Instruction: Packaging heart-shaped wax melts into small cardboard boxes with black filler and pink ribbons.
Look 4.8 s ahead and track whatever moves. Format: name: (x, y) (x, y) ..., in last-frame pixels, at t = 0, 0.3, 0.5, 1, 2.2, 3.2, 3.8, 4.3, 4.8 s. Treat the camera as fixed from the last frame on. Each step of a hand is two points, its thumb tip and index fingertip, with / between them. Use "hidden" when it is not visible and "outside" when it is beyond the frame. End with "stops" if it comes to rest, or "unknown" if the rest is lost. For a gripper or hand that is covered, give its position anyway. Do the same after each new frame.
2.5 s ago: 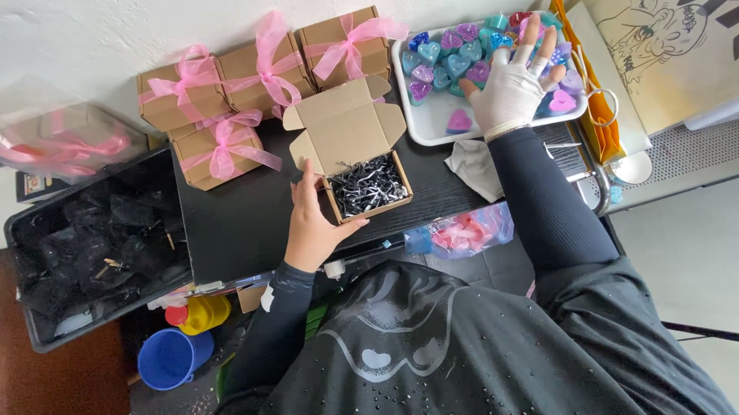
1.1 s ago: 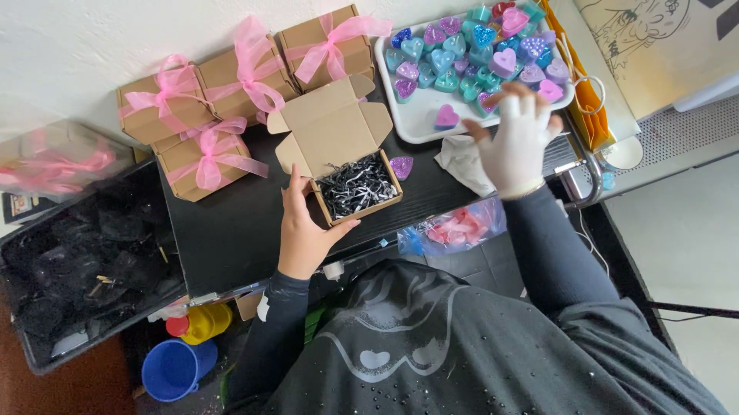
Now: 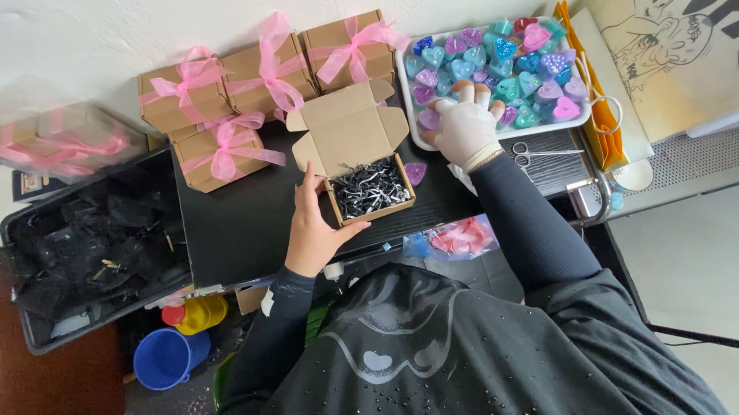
purple glitter heart wax melt: (415, 173) (415, 173) (415, 173) (415, 173) (430, 176) (412, 243) (408, 260) (409, 258) (419, 270)
teal heart wax melt: hidden hidden hidden (469, 160) (444, 185) stops
white wiping cloth: (461, 175) (461, 175) (461, 175) (461, 175) hidden (475, 164) (404, 241) (397, 239) (407, 248)
left hand: (366, 224)/(305, 161) (364, 218)/(304, 160) (364, 218)/(306, 160) (358, 212)/(299, 159) (364, 220)/(279, 187) (400, 245)/(409, 235) (392, 250)/(407, 244) (393, 248)/(398, 232) (405, 259)/(392, 236)
right hand: (428, 135)/(432, 109) (497, 104)/(510, 73) (509, 105)/(523, 75) (457, 176)/(488, 158) (420, 196)/(438, 164) (481, 180)/(486, 169) (423, 264)/(410, 243) (425, 267)/(402, 250) (438, 272)/(418, 256)

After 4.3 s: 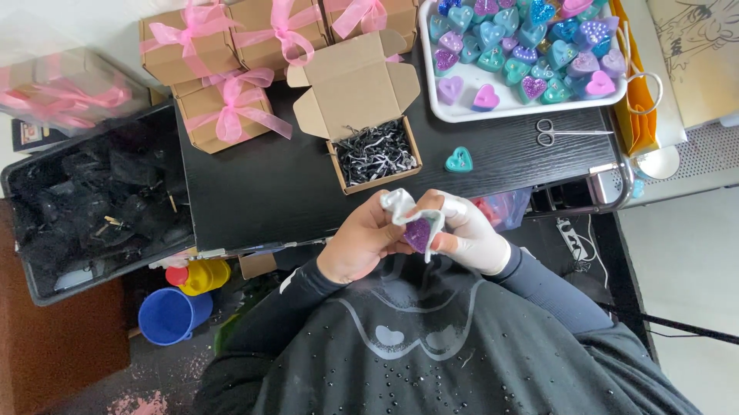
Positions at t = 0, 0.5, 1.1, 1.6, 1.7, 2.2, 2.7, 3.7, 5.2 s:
purple glitter heart wax melt: (418, 234) (428, 247) (423, 243) (412, 208) (412, 211) (412, 226) (377, 200) (359, 159) (355, 155)
teal heart wax melt: (458, 160) (458, 160) (458, 160) (458, 160) (458, 160) (458, 160) (458, 160) (458, 160) (440, 203)
white wiping cloth: (413, 213) (424, 225) (417, 225) (427, 191) (429, 196) (422, 219) (434, 222) (453, 212) (478, 193)
left hand: (400, 222)/(407, 206) (413, 235)/(401, 210) (406, 229)/(392, 202) (404, 222)/(393, 185) (410, 231)/(406, 195) (410, 244)/(404, 190) (386, 217)/(380, 181) (377, 178)/(347, 152) (431, 222)/(447, 183)
right hand: (435, 245)/(411, 225) (450, 251)/(428, 232) (430, 252)/(416, 217) (415, 226)/(423, 202) (418, 227)/(423, 204) (424, 245)/(414, 209) (437, 247)/(439, 229) (454, 226)/(462, 225) (489, 196)/(487, 191)

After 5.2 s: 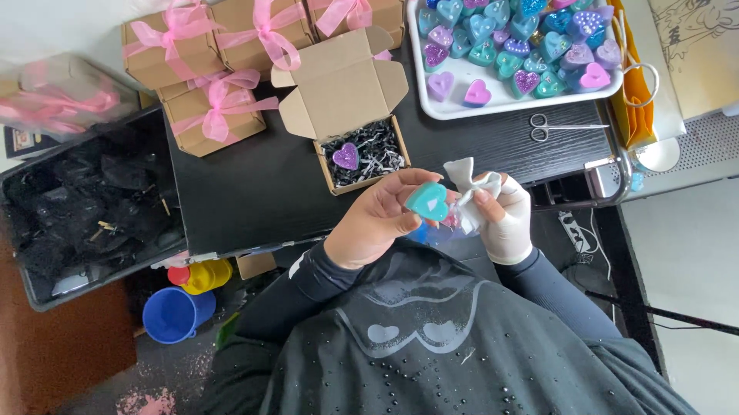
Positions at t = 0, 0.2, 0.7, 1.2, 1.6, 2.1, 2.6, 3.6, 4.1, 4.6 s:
teal heart wax melt: (427, 202) (431, 209) (418, 218) (411, 227) (422, 212) (423, 218) (418, 224) (407, 222) (416, 228) (395, 168)
white wiping cloth: (469, 190) (461, 193) (435, 217) (431, 218) (422, 231) (431, 220) (442, 235) (485, 138) (489, 148) (489, 148)
left hand: (419, 221)/(435, 181) (422, 233)/(432, 186) (412, 225)/(411, 183) (417, 237)/(411, 192) (408, 215)/(426, 192) (415, 228)/(433, 198) (424, 240)/(423, 207) (423, 246)/(417, 201) (418, 254)/(394, 169) (361, 214)/(318, 169)
right hand: (479, 193)/(478, 188) (474, 195)/(469, 187) (436, 217)/(435, 201) (432, 216)/(434, 205) (426, 217)/(415, 222) (439, 224)/(420, 218) (434, 228)/(414, 219) (488, 161)/(491, 133) (431, 262)/(419, 199) (395, 194)/(388, 153)

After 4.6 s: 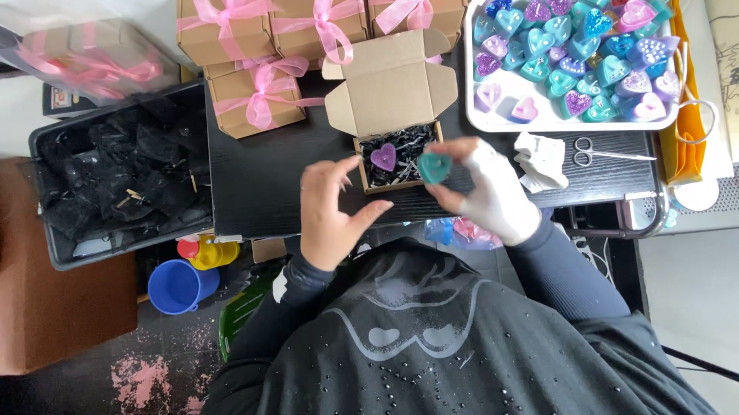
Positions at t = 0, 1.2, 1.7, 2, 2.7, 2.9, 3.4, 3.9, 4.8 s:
small brown cardboard box: (396, 130) (405, 141) (406, 141) (404, 140) (413, 144) (407, 144) (408, 181) (434, 192) (433, 228)
purple glitter heart wax melt: (383, 157) (383, 157) (383, 157) (383, 157) (383, 157) (397, 176) (388, 192) (419, 200) hidden
teal heart wax melt: (434, 167) (419, 164) (425, 157) (420, 157) (428, 173) (423, 173) (418, 187) (438, 194) hidden
left hand: (392, 209)/(357, 158) (387, 199)/(360, 139) (389, 200)/(357, 139) (389, 198)/(356, 138) (393, 203)/(334, 127) (389, 208)/(335, 128) (386, 221)/(345, 147) (407, 233)/(387, 178) (402, 243)/(391, 217)
right hand: (431, 193)/(430, 151) (418, 182)/(412, 141) (419, 171)/(416, 136) (409, 166)/(415, 140) (463, 149)/(511, 98) (452, 168)/(494, 101) (418, 227)/(451, 148) (437, 232)/(479, 173) (442, 265)/(452, 205)

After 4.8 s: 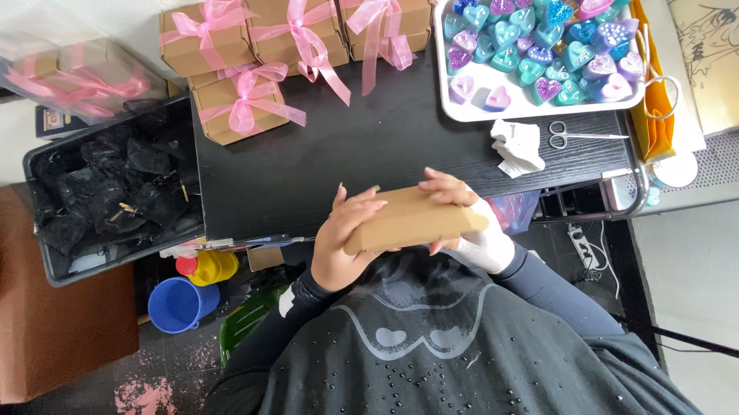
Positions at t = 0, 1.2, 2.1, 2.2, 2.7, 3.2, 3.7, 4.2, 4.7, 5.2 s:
small brown cardboard box: (413, 219) (412, 211) (417, 224) (419, 220) (420, 213) (405, 174) (405, 168) (410, 170) (408, 165) (404, 157)
length of pink ribbon: hidden hidden hidden hidden hidden hidden hidden hidden (499, 220) (483, 236)
left hand: (391, 239)/(377, 213) (395, 231)/(355, 199) (399, 259)/(374, 249) (390, 255)/(378, 254) (407, 262)/(374, 167) (401, 216)/(370, 154) (401, 202)/(375, 147) (404, 206)/(374, 138) (403, 203)/(370, 132) (401, 189)/(391, 168)
right hand: (431, 258)/(437, 198) (471, 214)/(456, 187) (453, 280)/(468, 205) (480, 268)/(468, 152) (457, 259)/(456, 173) (508, 212)/(517, 199) (476, 218)/(480, 212) (490, 227)/(491, 227) (497, 216)/(501, 210) (492, 249)/(488, 245)

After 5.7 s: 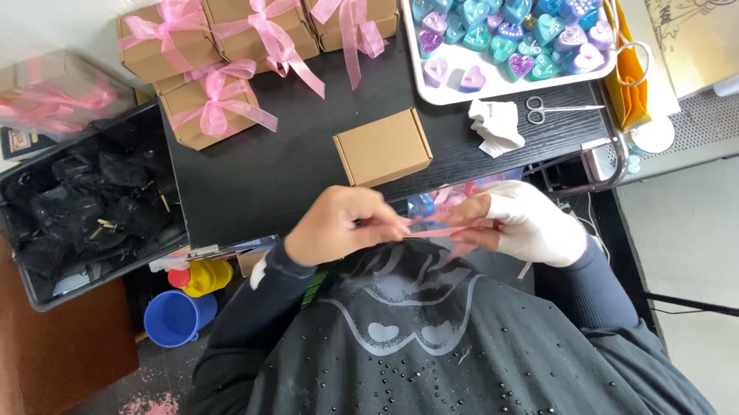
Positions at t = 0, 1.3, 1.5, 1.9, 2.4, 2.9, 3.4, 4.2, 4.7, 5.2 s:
small brown cardboard box: (382, 148) (382, 148) (382, 148) (382, 148) (382, 148) (382, 148) (384, 146) (370, 203) (371, 171) (373, 165)
length of pink ribbon: (430, 233) (395, 235) (403, 242) (430, 209) (417, 203) (391, 227) (381, 217) (427, 211) (314, 248) (315, 249)
left hand: (397, 235)/(397, 231) (375, 241)/(393, 202) (386, 227)/(402, 231) (354, 229)/(365, 236) (273, 218)/(277, 230) (319, 227)/(323, 238) (348, 236)/(370, 231) (350, 214)/(360, 194) (355, 170)/(350, 167) (359, 169)/(323, 149)
right hand: (458, 247)/(453, 225) (412, 250)/(395, 224) (410, 256)/(387, 223) (500, 197)/(499, 136) (569, 179)/(585, 176) (466, 187)/(461, 143) (396, 181)/(376, 100) (438, 196)/(391, 130) (393, 179)/(392, 122) (386, 188)/(378, 151)

